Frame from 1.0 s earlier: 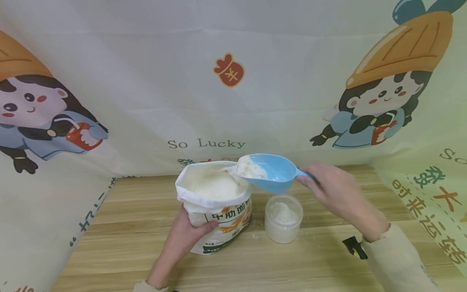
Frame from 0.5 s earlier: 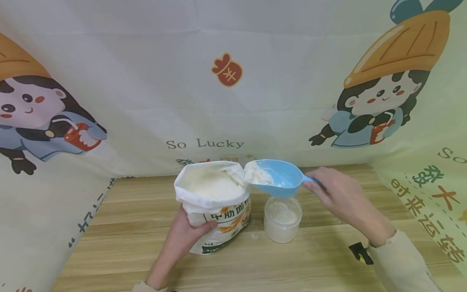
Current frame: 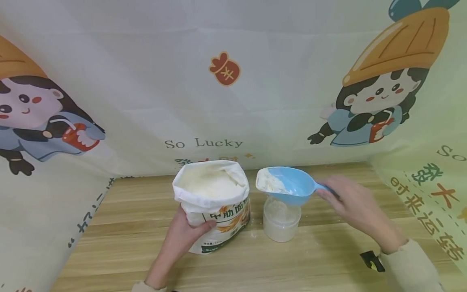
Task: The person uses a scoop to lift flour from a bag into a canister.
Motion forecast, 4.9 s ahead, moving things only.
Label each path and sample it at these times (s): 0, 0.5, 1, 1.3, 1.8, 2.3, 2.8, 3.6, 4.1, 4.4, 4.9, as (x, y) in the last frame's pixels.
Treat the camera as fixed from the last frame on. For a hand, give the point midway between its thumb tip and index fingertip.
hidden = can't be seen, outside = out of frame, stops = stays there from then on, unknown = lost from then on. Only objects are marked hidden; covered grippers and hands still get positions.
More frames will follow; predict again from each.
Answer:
blue plastic scoop: (290, 184) (306, 193) (313, 199) (314, 200) (312, 202) (310, 200) (309, 200) (307, 199) (303, 199) (300, 200) (299, 196)
right hand: (304, 187) (316, 192) (322, 197) (325, 197) (324, 197) (320, 193) (316, 192) (311, 190) (306, 192) (308, 188) (309, 188)

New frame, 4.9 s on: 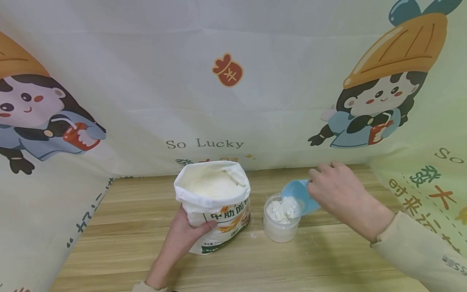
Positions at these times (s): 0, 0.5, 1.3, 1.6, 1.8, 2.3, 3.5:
blue plastic scoop: (300, 197) (299, 194) (308, 199) (307, 201) (309, 202) (325, 196) (323, 215)
right hand: (309, 189) (311, 184) (317, 196) (320, 203) (323, 207) (331, 210) (328, 222)

